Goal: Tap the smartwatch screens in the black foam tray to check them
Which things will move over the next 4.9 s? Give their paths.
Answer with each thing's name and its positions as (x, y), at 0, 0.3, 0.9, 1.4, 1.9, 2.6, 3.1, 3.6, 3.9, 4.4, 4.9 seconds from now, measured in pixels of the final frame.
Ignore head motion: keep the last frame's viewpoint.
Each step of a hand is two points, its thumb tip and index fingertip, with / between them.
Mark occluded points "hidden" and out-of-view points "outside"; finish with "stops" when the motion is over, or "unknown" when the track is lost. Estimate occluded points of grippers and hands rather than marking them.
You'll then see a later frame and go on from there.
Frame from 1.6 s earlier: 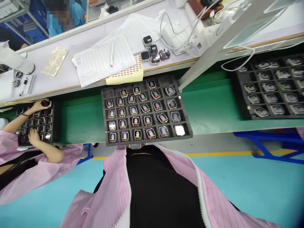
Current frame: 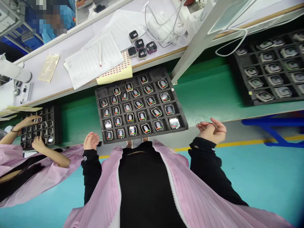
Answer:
left hand: (92, 132)/(94, 133) (129, 157)/(127, 156) (118, 145)/(115, 149) (108, 140)/(108, 143) (95, 136)/(95, 134) (108, 142)/(98, 131) (107, 142)/(99, 133) (107, 141)/(97, 132) (106, 141)/(97, 131) (105, 141)/(98, 131) (95, 128)/(93, 124)
right hand: (207, 126)/(212, 120) (159, 136)/(158, 134) (146, 142)/(147, 145) (135, 153)/(137, 154) (128, 151)/(128, 153) (116, 148)/(113, 145) (109, 149)/(109, 138) (117, 147)/(120, 135) (126, 144)/(133, 132) (133, 141)/(144, 130) (143, 139)/(156, 127)

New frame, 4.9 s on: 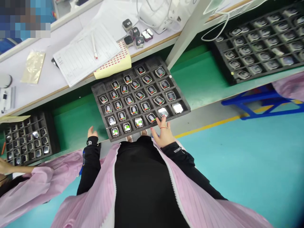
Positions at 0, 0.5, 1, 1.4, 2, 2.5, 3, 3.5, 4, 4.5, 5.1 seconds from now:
left hand: (96, 128)/(93, 124) (133, 112)/(128, 104) (135, 111)/(129, 106) (135, 111)/(129, 106) (135, 109)/(130, 106) (134, 114)/(130, 106) (133, 113)/(130, 106) (134, 115)/(130, 108) (107, 113)/(103, 110) (108, 124)/(104, 121) (113, 125)/(105, 122)
right hand: (151, 129)/(163, 114) (165, 124)/(180, 108) (165, 124)/(172, 109) (167, 123)/(175, 107) (154, 130)/(156, 114) (161, 125)/(169, 109) (169, 123)/(179, 108) (165, 121)/(170, 107) (153, 120)/(153, 107) (145, 122)/(145, 109) (126, 133)/(124, 120)

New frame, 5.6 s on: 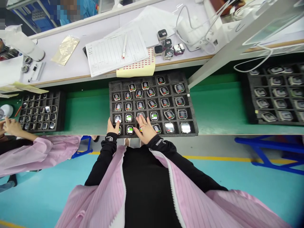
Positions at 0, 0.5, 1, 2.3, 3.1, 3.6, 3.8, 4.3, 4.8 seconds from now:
left hand: (118, 121)/(111, 117) (118, 122)/(111, 117) (123, 118)/(115, 109) (118, 120)/(116, 109) (120, 118)/(115, 108) (120, 117)/(118, 109) (120, 117)/(118, 108) (119, 118)/(115, 108) (119, 117)/(114, 109)
right hand: (133, 128)/(135, 117) (157, 127)/(160, 116) (153, 128)/(155, 116) (120, 131)/(119, 119) (141, 118)/(145, 107) (140, 117)/(143, 107) (138, 116)/(141, 105) (129, 119)/(131, 107) (145, 116)/(150, 105)

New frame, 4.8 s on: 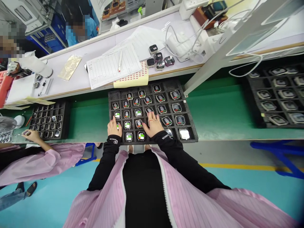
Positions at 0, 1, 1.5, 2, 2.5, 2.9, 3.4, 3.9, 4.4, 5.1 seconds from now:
left hand: (119, 124)/(113, 117) (137, 140)/(137, 131) (139, 136)/(136, 127) (145, 140)/(138, 127) (145, 143)/(139, 126) stops
right hand: (143, 123)/(148, 113) (145, 135)/(147, 123) (164, 130)/(171, 120) (170, 128)/(183, 119) (185, 139)/(200, 130) (181, 145)/(194, 135) (160, 146)/(174, 132) (155, 148)/(165, 132) (178, 143)/(193, 134) (181, 141)/(195, 130)

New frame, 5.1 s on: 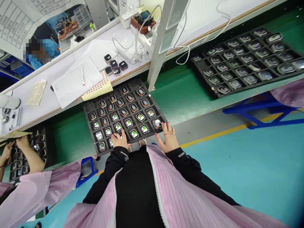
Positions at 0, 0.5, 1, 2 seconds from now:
right hand: (156, 134)/(163, 121) (160, 127)/(167, 114) (159, 120)/(162, 107) (161, 128)/(160, 109)

